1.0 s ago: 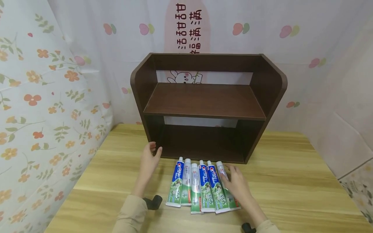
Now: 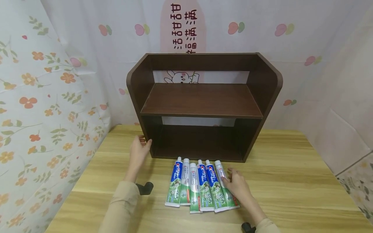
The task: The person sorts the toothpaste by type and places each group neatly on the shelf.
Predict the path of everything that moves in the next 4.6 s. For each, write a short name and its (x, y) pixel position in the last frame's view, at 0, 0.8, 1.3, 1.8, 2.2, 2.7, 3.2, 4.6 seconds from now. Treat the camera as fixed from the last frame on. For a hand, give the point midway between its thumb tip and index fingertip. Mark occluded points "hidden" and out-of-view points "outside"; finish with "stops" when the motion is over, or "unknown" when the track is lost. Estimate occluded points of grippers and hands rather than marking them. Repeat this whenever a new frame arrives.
white and green toothpaste tube: (225, 185) (225, 185) (224, 185) (224, 183) (218, 168) (200, 155) (190, 148) (173, 143)
right hand: (228, 175) (226, 181) (225, 183) (226, 180) (220, 165) (203, 153) (193, 146) (182, 142)

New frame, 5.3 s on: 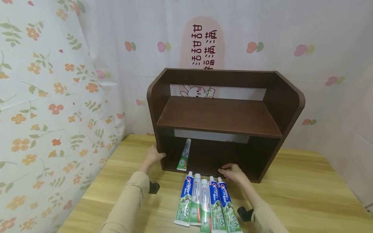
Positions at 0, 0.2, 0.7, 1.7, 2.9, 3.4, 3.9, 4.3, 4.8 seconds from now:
blue and green Crest toothpaste tube: (227, 205) (227, 205) (227, 205) (228, 206) (215, 179) (204, 165) (195, 139) (192, 122) (189, 112)
right hand: (223, 171) (229, 178) (230, 194) (230, 204) (216, 174) (206, 159) (196, 134) (193, 119) (193, 108)

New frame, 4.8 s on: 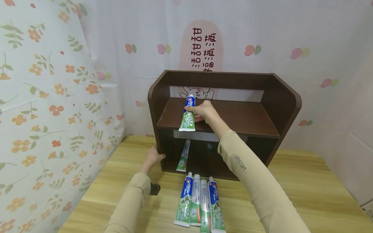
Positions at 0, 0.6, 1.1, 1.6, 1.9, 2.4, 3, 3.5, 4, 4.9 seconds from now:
right hand: (193, 109) (202, 111) (215, 134) (221, 160) (221, 172) (220, 192) (215, 201) (213, 201) (213, 202) (217, 197)

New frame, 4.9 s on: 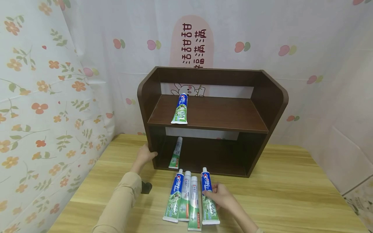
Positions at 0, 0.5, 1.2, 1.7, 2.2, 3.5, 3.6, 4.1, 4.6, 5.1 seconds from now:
blue and green Crest toothpaste tube: (208, 196) (209, 191) (212, 179) (213, 165) (216, 144) (209, 111) stops
right hand: (208, 193) (210, 186) (212, 173) (215, 159) (218, 137) (212, 108) (212, 108) (217, 109) (224, 120) (222, 143)

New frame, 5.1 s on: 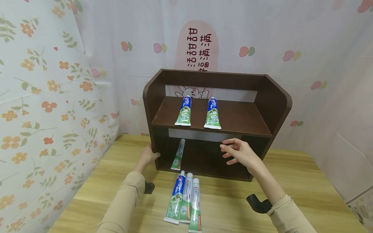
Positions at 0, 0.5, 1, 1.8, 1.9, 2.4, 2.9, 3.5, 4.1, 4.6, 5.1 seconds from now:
white and green toothpaste tube: (195, 205) (195, 205) (195, 205) (195, 205) (195, 205) (199, 201) (203, 182) (205, 165) (205, 159) stops
right hand: (224, 145) (214, 167) (205, 186) (195, 203) (195, 203) (200, 199) (205, 180) (208, 165) (207, 157) (211, 160) (214, 167)

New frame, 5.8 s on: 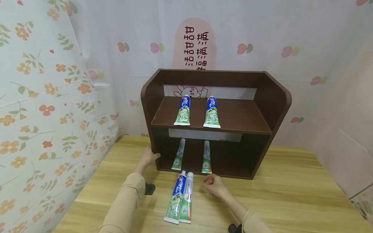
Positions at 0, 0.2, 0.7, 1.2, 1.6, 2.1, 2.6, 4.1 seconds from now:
white and green toothpaste tube: (188, 197) (188, 197) (188, 198) (186, 197) (192, 195) (203, 189) (219, 175) (236, 160)
right hand: (205, 182) (200, 186) (190, 192) (187, 193) (193, 190) (205, 185) (222, 175) (223, 165)

